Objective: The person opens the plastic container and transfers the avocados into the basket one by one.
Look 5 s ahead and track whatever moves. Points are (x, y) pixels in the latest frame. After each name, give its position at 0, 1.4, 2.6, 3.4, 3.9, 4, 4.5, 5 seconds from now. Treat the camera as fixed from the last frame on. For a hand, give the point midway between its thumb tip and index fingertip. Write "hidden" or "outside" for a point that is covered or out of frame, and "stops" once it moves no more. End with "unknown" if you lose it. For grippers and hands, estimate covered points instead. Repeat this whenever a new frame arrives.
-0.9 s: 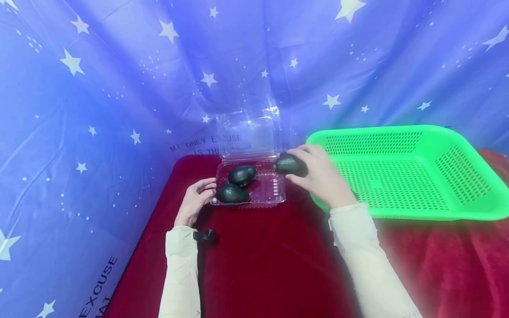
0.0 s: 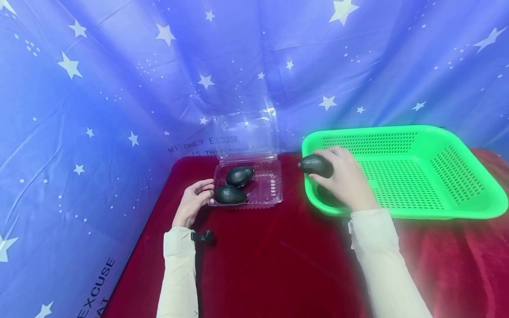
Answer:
dark avocado: (316, 166) (328, 169) (326, 178) stops
right hand: (319, 165) (336, 167) (334, 175) (335, 174) (327, 170) (325, 169) (310, 165) (292, 169)

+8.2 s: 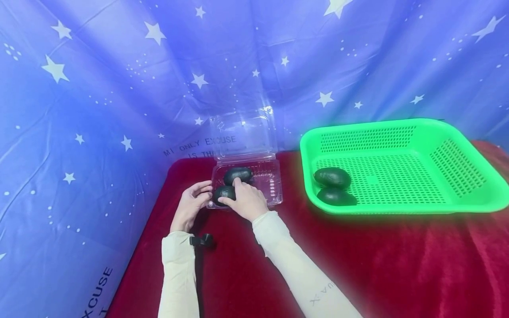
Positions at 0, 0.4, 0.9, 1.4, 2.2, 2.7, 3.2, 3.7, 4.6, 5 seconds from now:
dark avocado: (226, 196) (226, 195) (226, 193) (229, 186) (243, 179) (259, 173) (269, 169) (283, 166) (304, 167) (310, 166)
right hand: (233, 192) (229, 191) (227, 191) (229, 185) (245, 176) (258, 169) (269, 165) (284, 163) (306, 163) (310, 161)

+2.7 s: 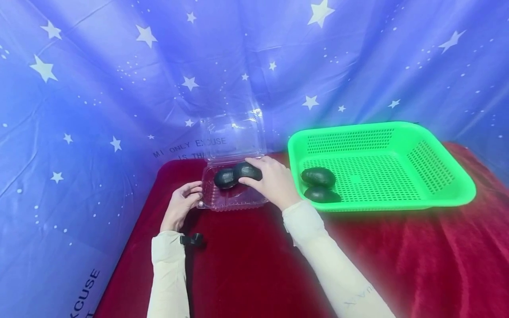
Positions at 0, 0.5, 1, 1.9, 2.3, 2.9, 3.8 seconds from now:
dark avocado: (249, 173) (258, 170) (272, 167) (292, 167) (298, 166) (307, 167) (323, 166)
right hand: (248, 170) (259, 165) (273, 163) (294, 163) (298, 161) (309, 162) (325, 162)

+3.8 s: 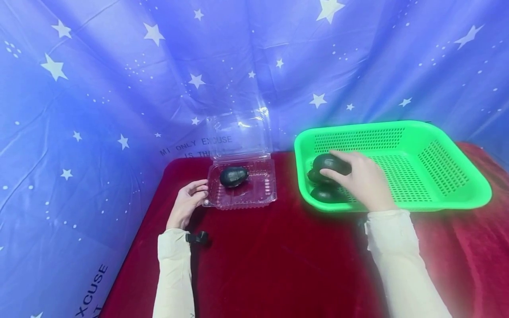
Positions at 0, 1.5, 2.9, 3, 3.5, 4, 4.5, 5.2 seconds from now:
dark avocado: (331, 166) (351, 178) (353, 185) (353, 184) (357, 177) stops
right hand: (332, 162) (350, 173) (353, 182) (355, 182) (350, 177) (330, 170) (309, 164) (281, 169)

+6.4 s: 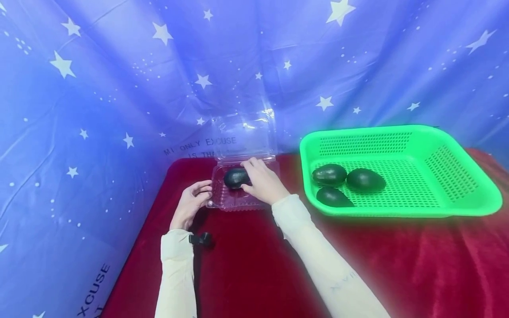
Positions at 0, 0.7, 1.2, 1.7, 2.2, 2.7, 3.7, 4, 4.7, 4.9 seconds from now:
dark avocado: (237, 178) (235, 179) (234, 181) (234, 185) (237, 180) (248, 176) (277, 170) (287, 166) (313, 165) (319, 166)
right hand: (248, 176) (241, 178) (238, 184) (236, 187) (240, 182) (250, 177) (280, 169) (291, 167) (316, 166) (323, 166)

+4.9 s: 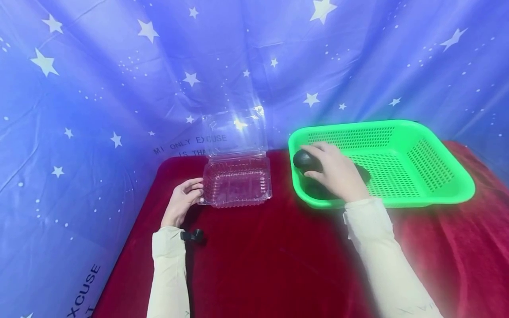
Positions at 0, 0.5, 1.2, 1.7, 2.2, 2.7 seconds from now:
dark avocado: (306, 161) (322, 164) (339, 171) (340, 178) stops
right hand: (310, 161) (327, 164) (341, 172) (342, 178) stops

